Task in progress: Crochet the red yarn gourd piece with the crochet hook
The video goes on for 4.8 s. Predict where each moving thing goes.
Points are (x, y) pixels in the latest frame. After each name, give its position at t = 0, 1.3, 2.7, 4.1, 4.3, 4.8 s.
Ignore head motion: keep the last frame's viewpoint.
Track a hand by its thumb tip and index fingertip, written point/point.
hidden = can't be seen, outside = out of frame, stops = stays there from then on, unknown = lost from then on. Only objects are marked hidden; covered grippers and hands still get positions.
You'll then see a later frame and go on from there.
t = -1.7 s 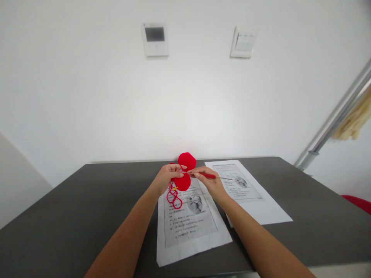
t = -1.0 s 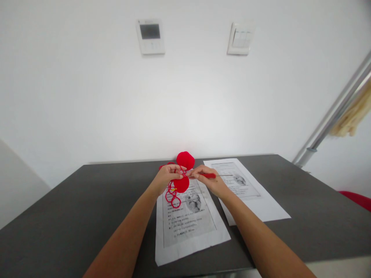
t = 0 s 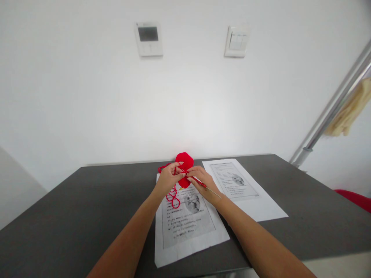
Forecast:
red-handled crochet hook: (201, 184) (204, 176) (201, 180) (204, 175) stops
red crocheted gourd piece: (184, 180) (181, 180) (183, 181) (171, 181) (170, 182) (168, 185)
left hand: (186, 174)/(185, 164) (181, 176)/(184, 168) (187, 176)/(186, 163) (177, 176)/(184, 168) (175, 179)/(183, 171) (175, 182)/(181, 176)

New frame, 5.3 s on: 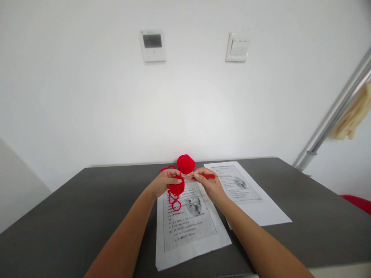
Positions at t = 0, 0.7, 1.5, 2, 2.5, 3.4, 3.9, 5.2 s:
red-handled crochet hook: (208, 176) (205, 180) (208, 178) (207, 180) (204, 184) (201, 187) (207, 178) (206, 180)
red crocheted gourd piece: (176, 186) (182, 183) (182, 185) (183, 183) stops
left hand: (183, 182)/(183, 177) (186, 177)/(187, 171) (184, 179)/(186, 175) (184, 178)/(187, 173) (188, 175)/(188, 167) (187, 176)/(187, 167) (184, 179)/(187, 176) (189, 179)/(191, 169)

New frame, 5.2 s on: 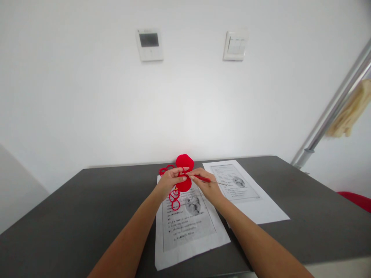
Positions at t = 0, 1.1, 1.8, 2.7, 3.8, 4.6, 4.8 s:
red crocheted gourd piece: (184, 183) (180, 185) (171, 184) (169, 185) stops
left hand: (188, 178)/(189, 169) (186, 180)/(190, 174) (178, 179)/(183, 171) (177, 180)/(182, 174) (176, 181)/(181, 175) stops

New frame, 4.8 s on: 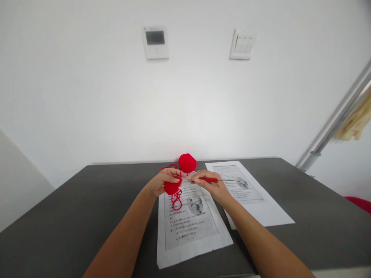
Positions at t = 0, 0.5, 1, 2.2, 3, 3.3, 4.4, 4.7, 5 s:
red-handled crochet hook: (210, 180) (209, 176) (212, 175) (212, 173) (210, 172) (209, 180) (201, 185) (205, 182) (220, 176)
red crocheted gourd piece: (172, 185) (174, 186) (175, 187) (178, 186) (180, 186) (182, 183) (186, 182) stops
left hand: (179, 182)/(184, 177) (181, 182)/(185, 177) (182, 184)/(185, 179) (185, 182)/(185, 179) (186, 183)/(186, 179) (187, 178)/(185, 176) (188, 168)/(186, 171) (191, 172)/(190, 165) (190, 173)/(190, 166)
right hand: (195, 180)/(193, 182) (196, 176)/(194, 177) (199, 178)/(197, 179) (199, 173)/(198, 175) (199, 172)/(199, 175) (197, 177)/(194, 177) (191, 178)/(194, 189) (194, 174)/(195, 186) (215, 162)/(208, 177)

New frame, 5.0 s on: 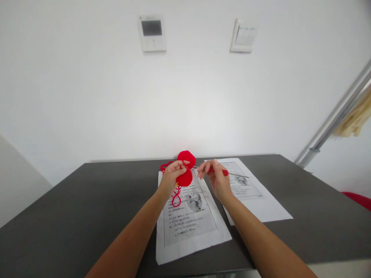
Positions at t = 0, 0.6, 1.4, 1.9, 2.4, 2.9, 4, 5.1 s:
red-handled crochet hook: (219, 172) (216, 174) (216, 174) (215, 174) (215, 174) (210, 178) (208, 173) (206, 176)
left hand: (188, 170)/(188, 163) (189, 170)/(189, 165) (190, 170)/(190, 166) (191, 171)/(190, 166) (190, 171)/(190, 166) (189, 172)/(189, 162) (191, 172)/(189, 157) (190, 174)/(187, 155)
right hand: (214, 159)/(206, 174) (208, 163)/(202, 177) (208, 163)/(202, 177) (207, 163)/(202, 177) (207, 162)/(202, 177) (197, 173)/(193, 178) (195, 170)/(191, 168) (194, 174)/(189, 171)

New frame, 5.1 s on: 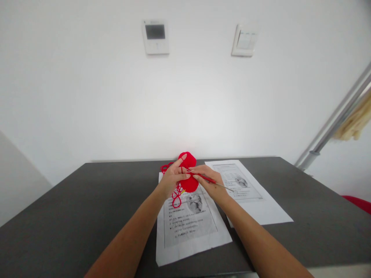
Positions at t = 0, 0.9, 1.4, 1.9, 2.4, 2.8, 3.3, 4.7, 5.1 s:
red-handled crochet hook: (207, 178) (213, 168) (201, 178) (210, 173) (209, 174) (210, 173) (214, 171) (216, 173) (215, 175)
red crocheted gourd piece: (189, 183) (200, 180) (188, 194) (193, 179) (192, 180) (189, 179) stops
left hand: (192, 175)/(188, 156) (184, 163)/(187, 163) (172, 156)/(178, 149) (183, 167)/(186, 171) (194, 173)/(194, 167) (192, 173)/(191, 166) (190, 174)/(190, 167) stops
right hand: (195, 176)/(191, 172) (204, 166)/(201, 166) (189, 181)/(188, 182) (199, 168)/(196, 170) (197, 171)/(193, 170) (197, 170)/(195, 170) (202, 168)/(198, 171) stops

